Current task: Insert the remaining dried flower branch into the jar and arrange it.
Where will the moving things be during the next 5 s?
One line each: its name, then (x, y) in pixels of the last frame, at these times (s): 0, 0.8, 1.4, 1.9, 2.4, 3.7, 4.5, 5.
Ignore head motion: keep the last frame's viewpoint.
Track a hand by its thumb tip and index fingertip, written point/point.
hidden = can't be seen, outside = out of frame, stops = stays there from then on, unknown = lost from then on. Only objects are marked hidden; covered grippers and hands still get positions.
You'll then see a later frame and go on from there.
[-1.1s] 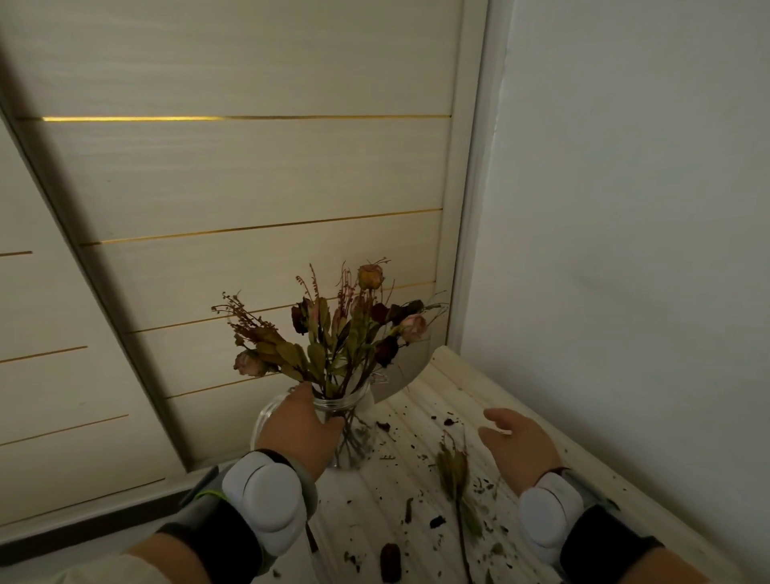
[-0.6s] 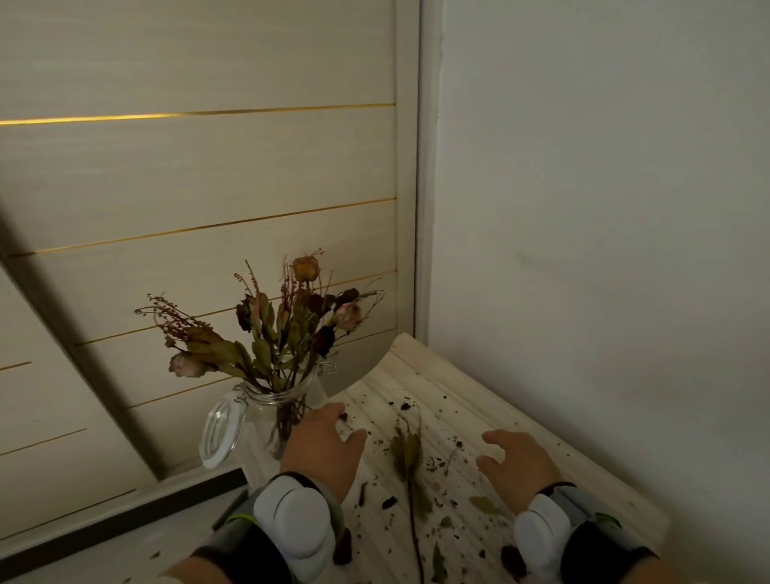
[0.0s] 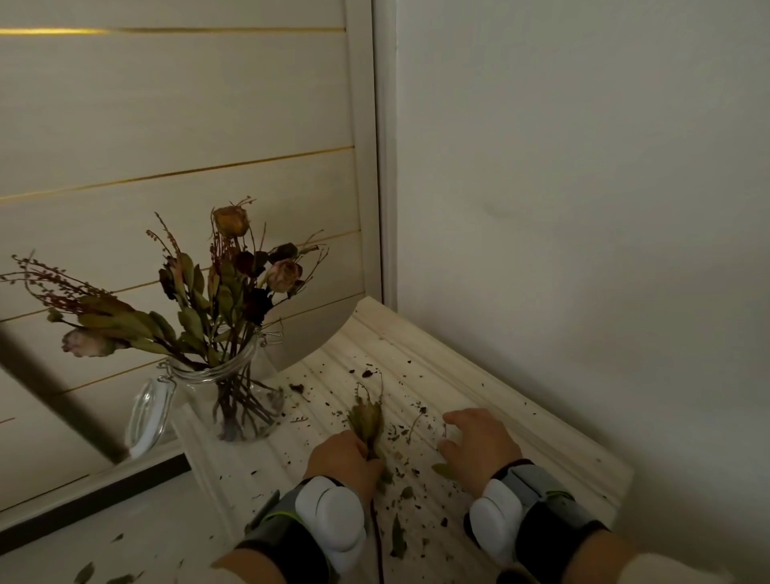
dried leafy flower branch: (372, 461) (375, 468) (372, 458) (325, 428) (247, 378) (16, 199) (142, 252) (187, 296)
left hand: (380, 451)/(368, 447) (370, 458)/(360, 466) (372, 460)/(375, 467) (328, 424)/(329, 427) (256, 380)/(259, 383) (56, 206)/(49, 196) (146, 253)/(152, 266) (190, 295)/(190, 305)
right hand: (436, 435)/(438, 410) (430, 442)/(431, 420) (423, 445)/(425, 420) (375, 425)/(379, 399) (321, 416)/(327, 387) (261, 376)/(265, 348) (251, 363)/(255, 335) (254, 355)/(258, 330)

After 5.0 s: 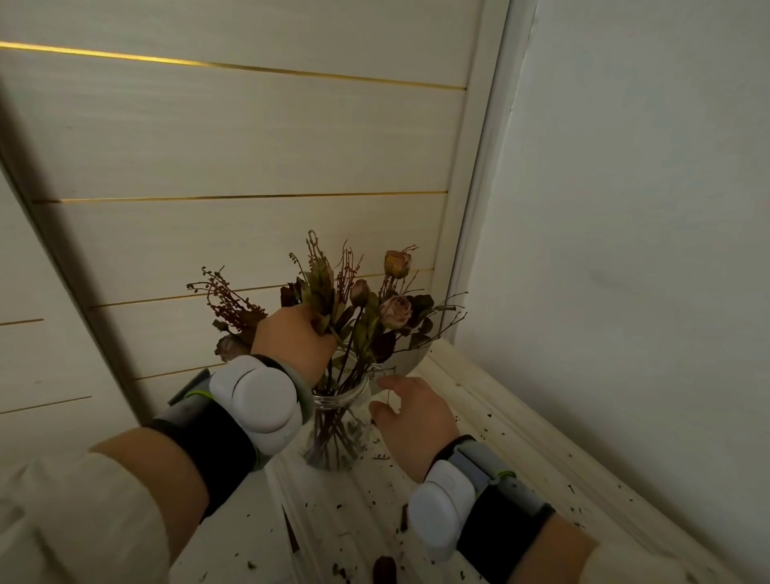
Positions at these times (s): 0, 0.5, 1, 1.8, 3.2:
dried leafy flower branch: (327, 323) (325, 344) (330, 349) hidden hidden
bouquet of dried roses: (351, 319) (351, 319) (351, 319) (327, 324) (347, 321)
left hand: (326, 322)/(322, 331) (325, 345)/(322, 364) (340, 351)/(325, 361) (287, 327)/(271, 336) (290, 334)/(292, 325)
right hand: (376, 390)/(375, 365) (378, 391)/(384, 367) (371, 388)/(388, 362) (339, 347)/(348, 329) (350, 368)/(373, 349)

